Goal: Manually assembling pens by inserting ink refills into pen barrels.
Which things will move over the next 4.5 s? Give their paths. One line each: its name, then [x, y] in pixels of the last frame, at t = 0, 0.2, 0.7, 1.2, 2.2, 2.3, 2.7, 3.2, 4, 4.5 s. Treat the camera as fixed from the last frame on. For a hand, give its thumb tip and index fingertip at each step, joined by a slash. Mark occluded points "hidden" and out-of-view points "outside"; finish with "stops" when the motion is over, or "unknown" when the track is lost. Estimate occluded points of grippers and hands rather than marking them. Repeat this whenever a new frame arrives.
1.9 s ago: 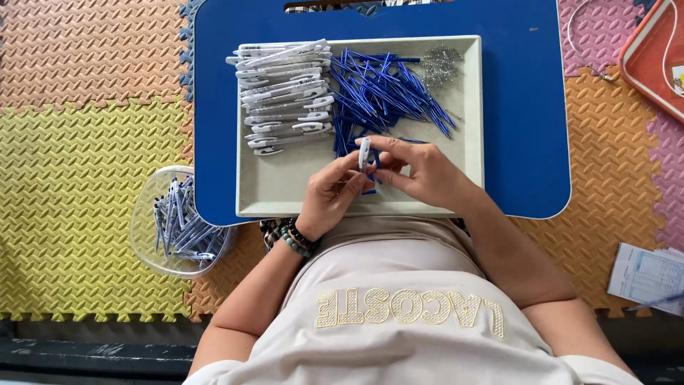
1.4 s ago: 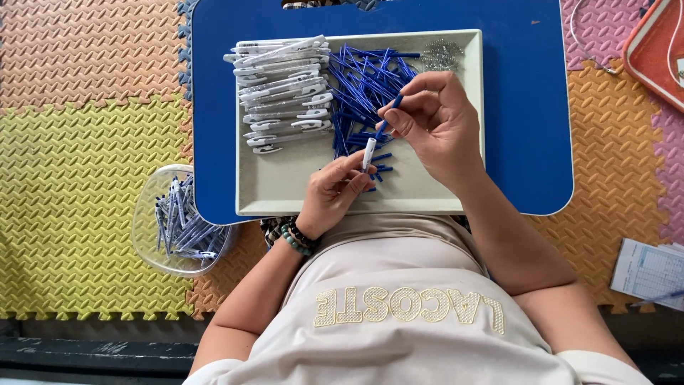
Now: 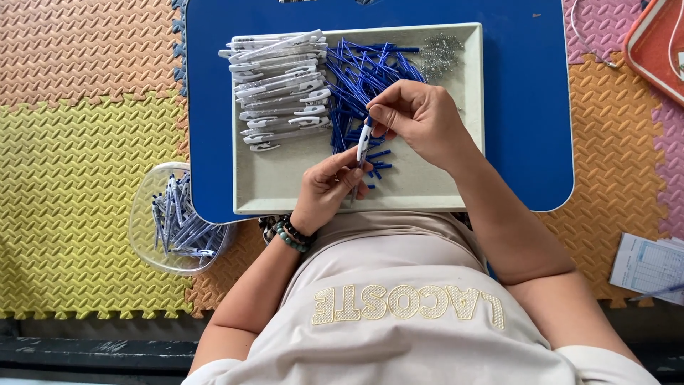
white pen barrel: [360, 160] [360, 160] [361, 158] [360, 161] [354, 161] [351, 156] [319, 147] hidden hidden hidden
white pen barrel: hidden hidden hidden hidden hidden hidden hidden hidden [284, 152] [355, 169]
left hand: [359, 173]/[361, 147] [358, 172]/[361, 147] [358, 171]/[360, 146] [356, 171]/[362, 149] [352, 166]/[348, 132] [348, 160]/[345, 130] [323, 159]/[312, 129] [164, 201]/[136, 188] [264, 161]/[259, 151] [363, 173]/[360, 161]
right hand: [372, 108]/[371, 110] [369, 113]/[372, 114] [367, 116]/[374, 118] [369, 119]/[371, 120] [465, 89]/[469, 89] [457, 99]/[459, 97] [462, 98]/[463, 100] [463, 96]/[462, 97] [468, 89]/[467, 87] [407, 105]/[415, 96]

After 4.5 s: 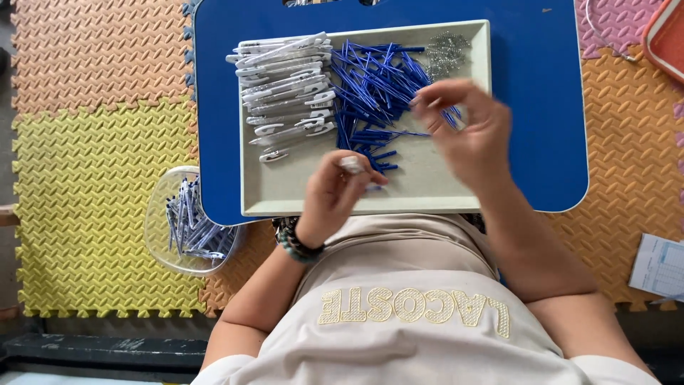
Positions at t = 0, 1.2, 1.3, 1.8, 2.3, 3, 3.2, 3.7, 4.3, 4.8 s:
white pen barrel: [358, 171] [354, 167] [354, 166] [361, 159] [374, 169] [301, 153] [306, 152] [349, 147] [360, 150] [367, 158]
blue ink refill: [401, 133] [395, 134] [397, 130] [403, 95] [408, 93] hidden hidden hidden hidden hidden
bunch of short blue pen plungers: [373, 156] [373, 156] [373, 156] [373, 156] [373, 156] [351, 160] [348, 146] [384, 140] stops
short blue pen plunger: hidden hidden hidden hidden hidden hidden hidden hidden [396, 129] [381, 105]
left hand: [366, 175]/[363, 163] [355, 175]/[349, 139] [355, 173]/[348, 135] [360, 176]/[357, 141] [369, 184]/[374, 158] [308, 170]/[290, 136] [312, 169]/[295, 135] [351, 164]/[344, 135] [360, 168]/[359, 142] [363, 178]/[369, 154]
right hand: [409, 107]/[416, 98] [400, 130]/[402, 128] [399, 129]/[403, 126] [397, 100]/[446, 24] [410, 88]/[434, 42] [348, 178]/[345, 170] [352, 166]/[347, 169] [403, 122]/[404, 118] [395, 124]/[397, 120] [380, 115]/[386, 82]

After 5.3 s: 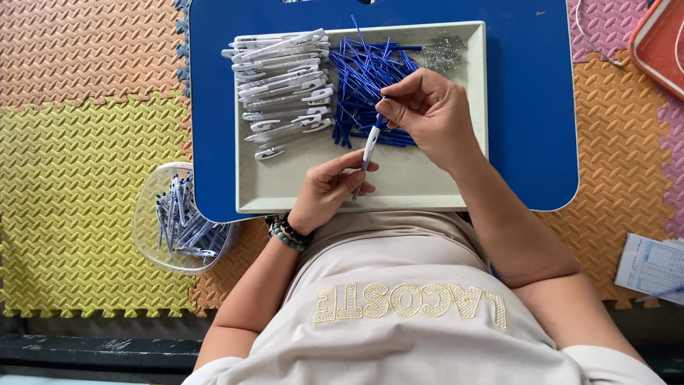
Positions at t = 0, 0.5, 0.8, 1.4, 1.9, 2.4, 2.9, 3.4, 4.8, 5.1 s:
white pen barrel: [366, 160] [362, 158] [361, 157] [362, 158] [356, 155] [356, 157] [140, 133] hidden hidden hidden
left hand: [362, 177]/[369, 153] [358, 174]/[364, 149] [357, 173]/[362, 148] [356, 172]/[362, 149] [353, 168]/[360, 148] [353, 168]/[360, 150] [171, 156]/[146, 137] [157, 164]/[143, 149] [349, 158]/[345, 140] [359, 166]/[358, 147]
right hand: [378, 107]/[386, 97] [373, 107]/[377, 100] [373, 111]/[374, 112] [376, 113]/[377, 114] [453, 78]/[447, 70] [440, 74]/[445, 73] [444, 76]/[449, 72] [438, 82]/[447, 73] [453, 62]/[449, 54] [423, 67]/[425, 64]

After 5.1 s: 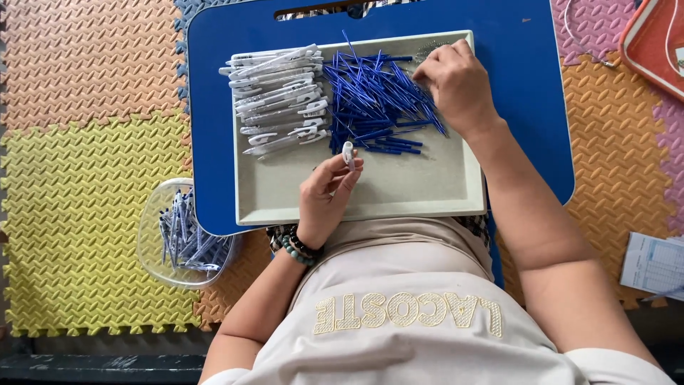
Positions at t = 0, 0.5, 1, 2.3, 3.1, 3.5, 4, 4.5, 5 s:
white pen barrel: [348, 157] [361, 158] [360, 157] [335, 155] [358, 157] [361, 158] [358, 161] [359, 157] [369, 158]
blue ink refill: hidden hidden hidden hidden [397, 68] [371, 97] hidden hidden hidden
short blue pen plunger: hidden hidden hidden hidden hidden hidden hidden [401, 121] [384, 132]
left hand: [355, 175]/[353, 157] [366, 178]/[365, 156] [365, 180]/[364, 157] [344, 170]/[337, 146] [359, 179]/[356, 156] [365, 182]/[359, 157] [363, 175]/[358, 151] [364, 176]/[359, 151] [370, 179]/[366, 154]
right hand: [414, 77]/[417, 73] [423, 76]/[427, 73] [425, 65]/[432, 70] [355, 124]/[355, 120] [386, 92]/[388, 66] [367, 120]/[365, 97] [413, 104]/[411, 89] [407, 127]/[401, 116] [394, 125]/[386, 122]

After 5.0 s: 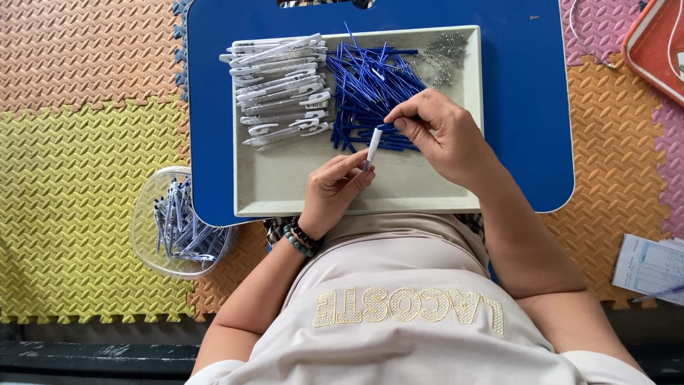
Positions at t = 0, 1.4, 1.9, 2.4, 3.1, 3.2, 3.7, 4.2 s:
bunch of short blue pen plungers: [393, 141] [393, 141] [393, 141] [393, 141] [375, 136] [372, 136] [372, 136] [364, 136]
white pen barrel: [371, 153] [368, 155] [367, 157] [369, 150] [240, 142] [158, 134] hidden hidden
left hand: [372, 174]/[369, 149] [368, 173]/[368, 150] [364, 171]/[367, 151] [363, 172]/[364, 153] [262, 156]/[240, 139] [181, 145]/[167, 134] [177, 226]/[155, 228] [273, 139]/[280, 121]
right hand: [399, 119]/[391, 117] [383, 106]/[385, 108] [377, 115]/[379, 119] [383, 112]/[382, 112] [378, 136]/[374, 125] [377, 140]/[373, 124] [374, 133]/[374, 124] [355, 141]/[361, 139]

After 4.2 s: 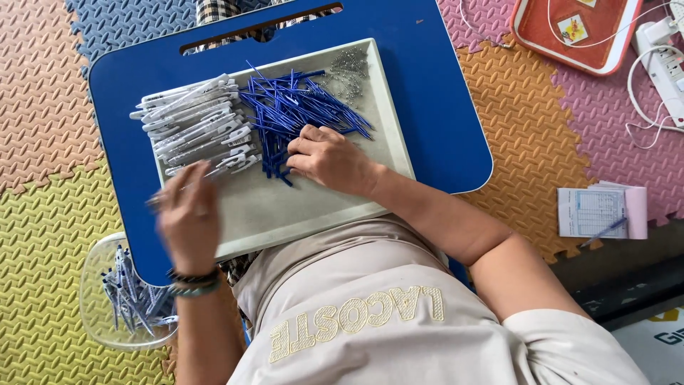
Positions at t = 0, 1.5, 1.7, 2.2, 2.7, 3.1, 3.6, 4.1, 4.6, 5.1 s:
bunch of short blue pen plungers: [293, 160] [317, 164] stops
white pen barrel: hidden [259, 176] [261, 174] [281, 170] [284, 175] [287, 172] [288, 172] [293, 172] [296, 176] [299, 173]
small metal spring: hidden hidden hidden hidden hidden [347, 101] [331, 97] [277, 146] hidden hidden
left hand: [203, 184]/[205, 166] [271, 183]/[259, 171] [271, 183]/[259, 163] [291, 185]/[287, 166] [290, 184]/[283, 163] [292, 187]/[284, 163] [294, 189]/[287, 165] [295, 190]/[291, 165] stops
right hand: [286, 167]/[291, 164] [309, 135]/[307, 130] [329, 115]/[328, 110] [365, 80]/[363, 80] [356, 99]/[346, 87] [344, 103]/[349, 98] [327, 101]/[333, 94] [277, 149]/[280, 137] [287, 161]/[289, 157] [331, 118]/[329, 108]

